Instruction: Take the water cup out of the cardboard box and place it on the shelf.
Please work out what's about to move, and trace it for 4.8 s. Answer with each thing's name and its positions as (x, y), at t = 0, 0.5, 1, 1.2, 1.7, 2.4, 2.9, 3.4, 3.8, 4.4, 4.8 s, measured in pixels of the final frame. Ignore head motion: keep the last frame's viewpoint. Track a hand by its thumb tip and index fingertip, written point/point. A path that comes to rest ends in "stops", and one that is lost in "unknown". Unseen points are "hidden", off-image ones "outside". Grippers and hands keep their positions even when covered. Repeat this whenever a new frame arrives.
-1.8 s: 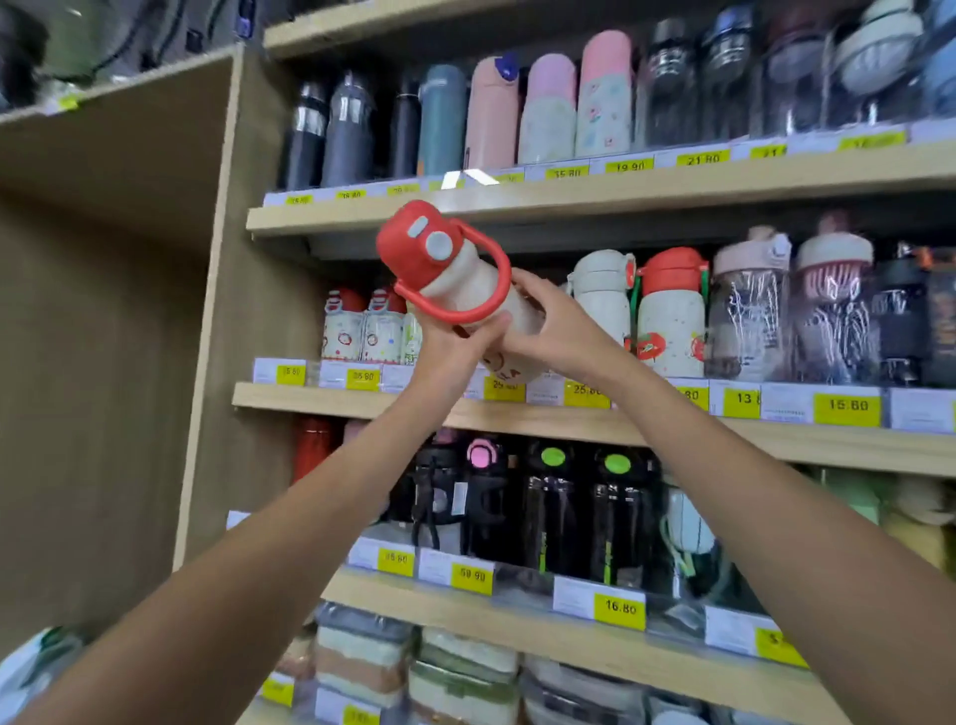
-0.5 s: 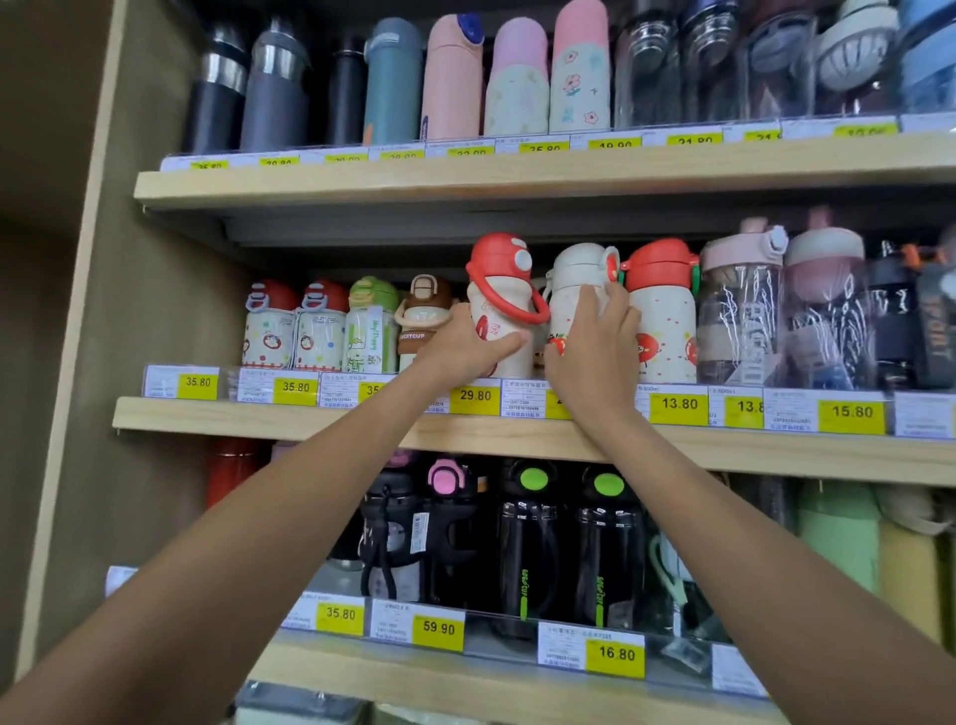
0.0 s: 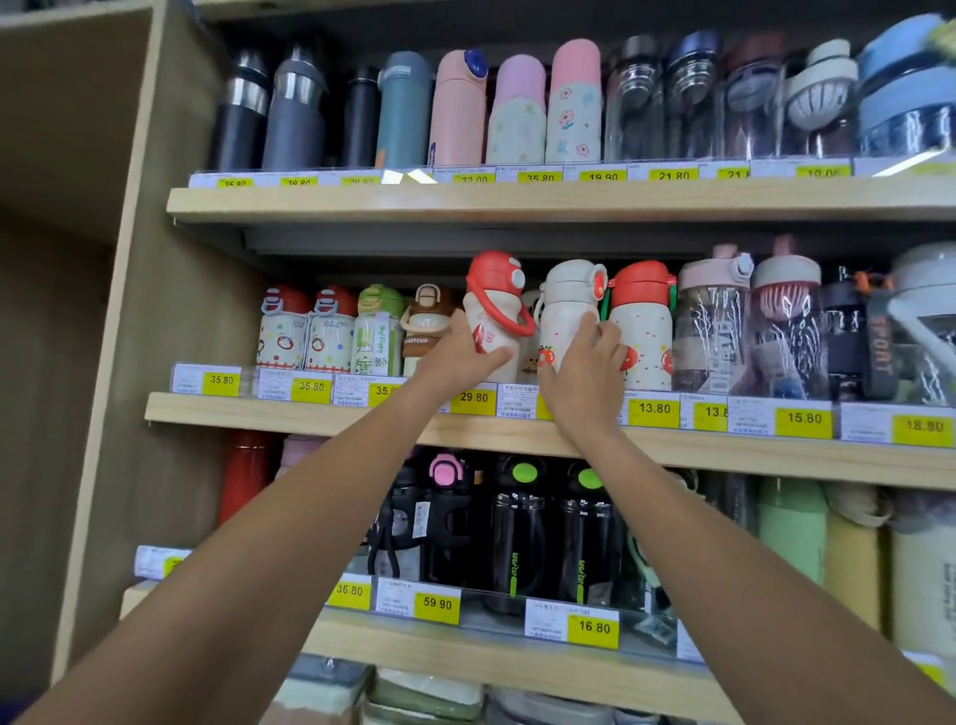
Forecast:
left hand: (511, 350)/(475, 323) (526, 433)/(518, 399) outside outside unknown
right hand: (550, 362)/(590, 316) (605, 446)/(599, 416) outside outside unknown

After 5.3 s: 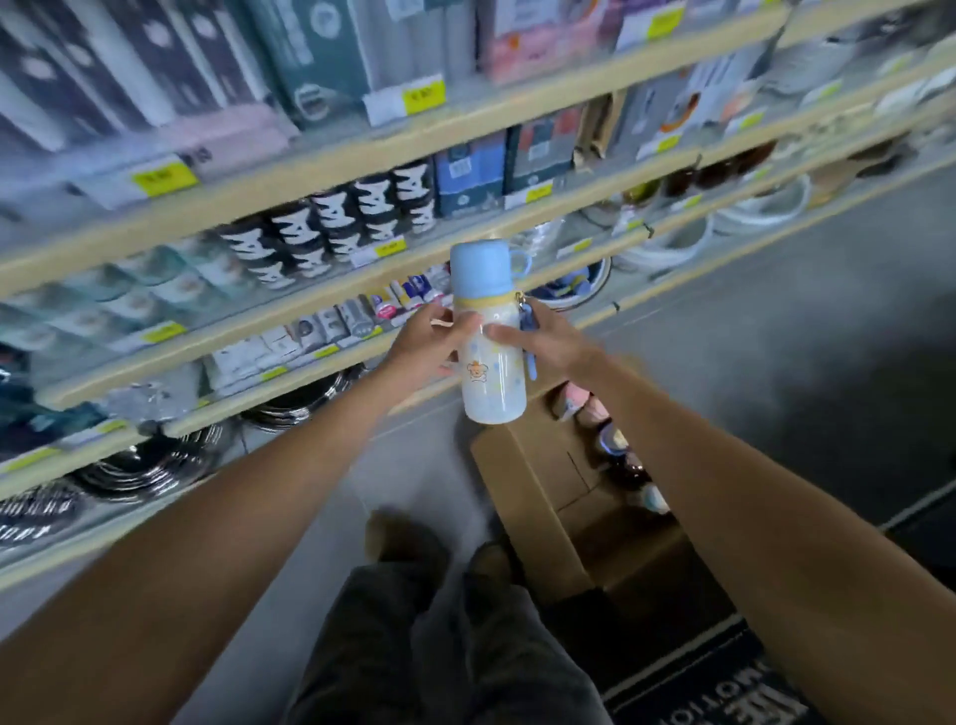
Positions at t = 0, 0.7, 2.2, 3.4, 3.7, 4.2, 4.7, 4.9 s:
white bottle with blue cup lid: (488, 332) outside hidden hidden hidden hidden hidden hidden
left hand: (477, 314)/(463, 323) outside unknown
right hand: (491, 333)/(491, 326) outside unknown

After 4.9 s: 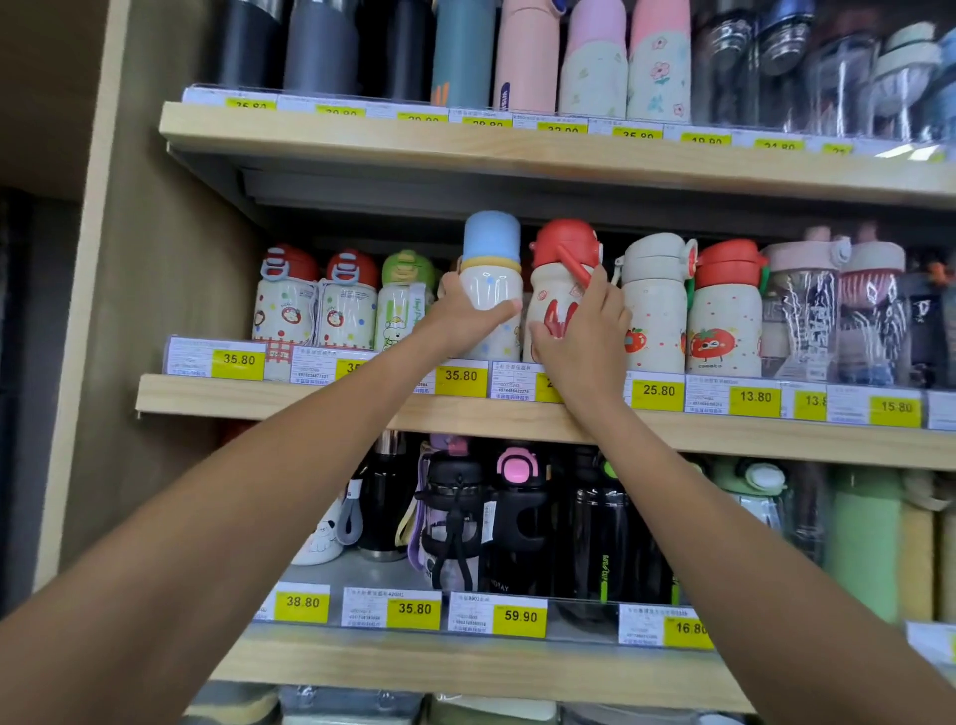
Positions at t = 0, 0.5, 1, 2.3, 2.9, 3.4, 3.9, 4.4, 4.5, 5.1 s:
left hand: (520, 301)/(462, 280) (515, 327)/(469, 295) (653, 623)/(643, 576) unknown
right hand: (542, 314)/(605, 262) (560, 338)/(599, 290) (743, 608)/(727, 592) unknown

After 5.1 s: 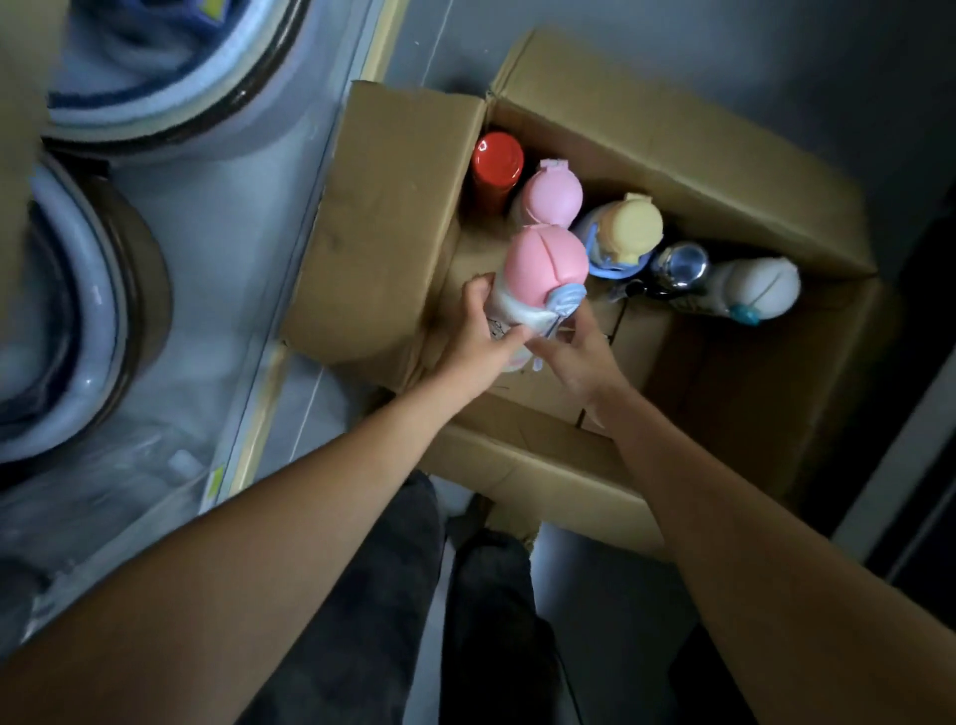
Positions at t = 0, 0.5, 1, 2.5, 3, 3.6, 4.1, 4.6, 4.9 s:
white puppy bottle with pink lid: (533, 292) (598, 563) hidden hidden hidden hidden hidden hidden hidden
left hand: (520, 335)/(493, 289) (564, 562)/(505, 507) unknown
right hand: (526, 343)/(542, 304) (594, 699)/(609, 506) unknown

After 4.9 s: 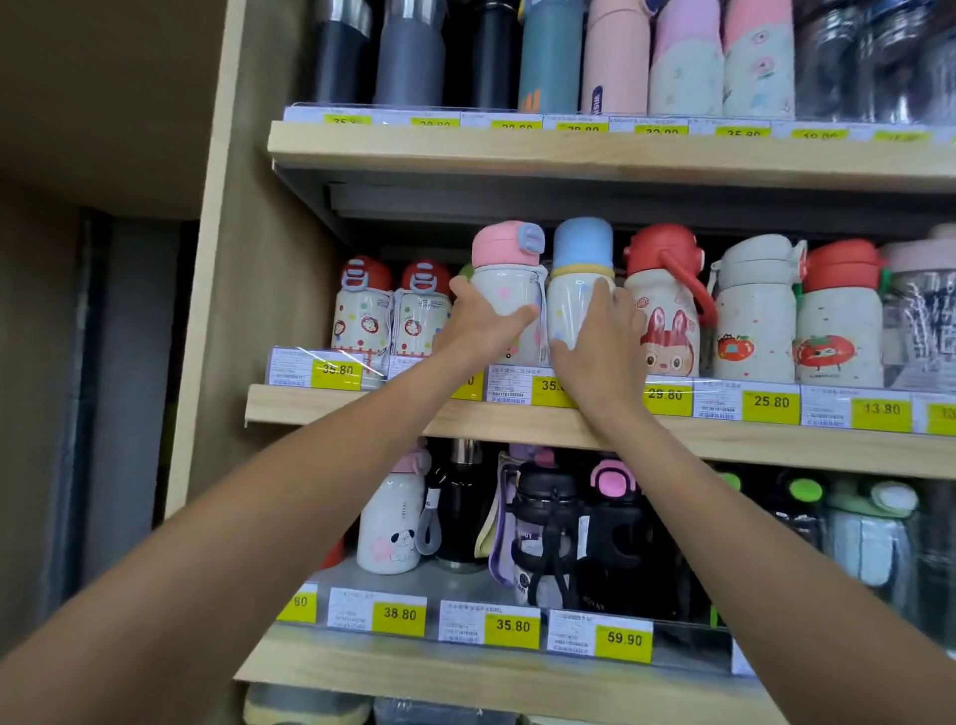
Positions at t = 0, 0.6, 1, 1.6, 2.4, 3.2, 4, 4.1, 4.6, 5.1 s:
left hand: (532, 306)/(475, 291) (524, 322)/(486, 305) (541, 404)/(521, 361) outside unknown
right hand: (563, 340)/(600, 287) (571, 342)/(597, 300) (593, 416)/(598, 374) outside unknown

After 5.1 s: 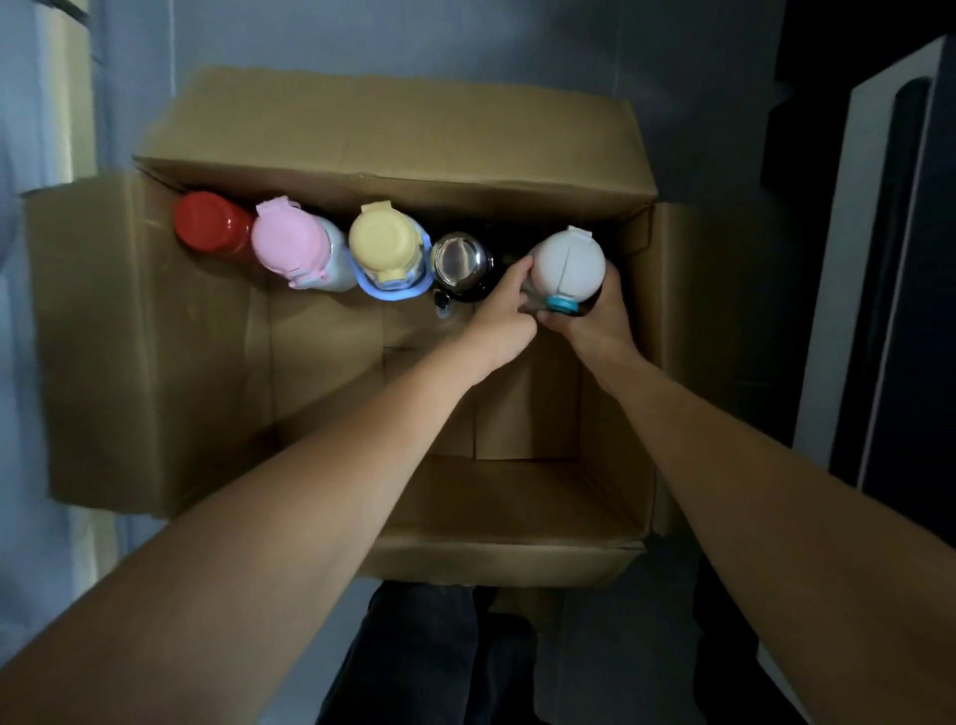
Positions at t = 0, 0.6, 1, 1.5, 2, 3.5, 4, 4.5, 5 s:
white green-striped bottle with teal latch: (566, 272) (572, 323) hidden hidden hidden hidden hidden hidden hidden
left hand: (523, 337)/(528, 261) (538, 427)/(534, 301) unknown
right hand: (540, 320)/(588, 256) (557, 435)/(626, 297) unknown

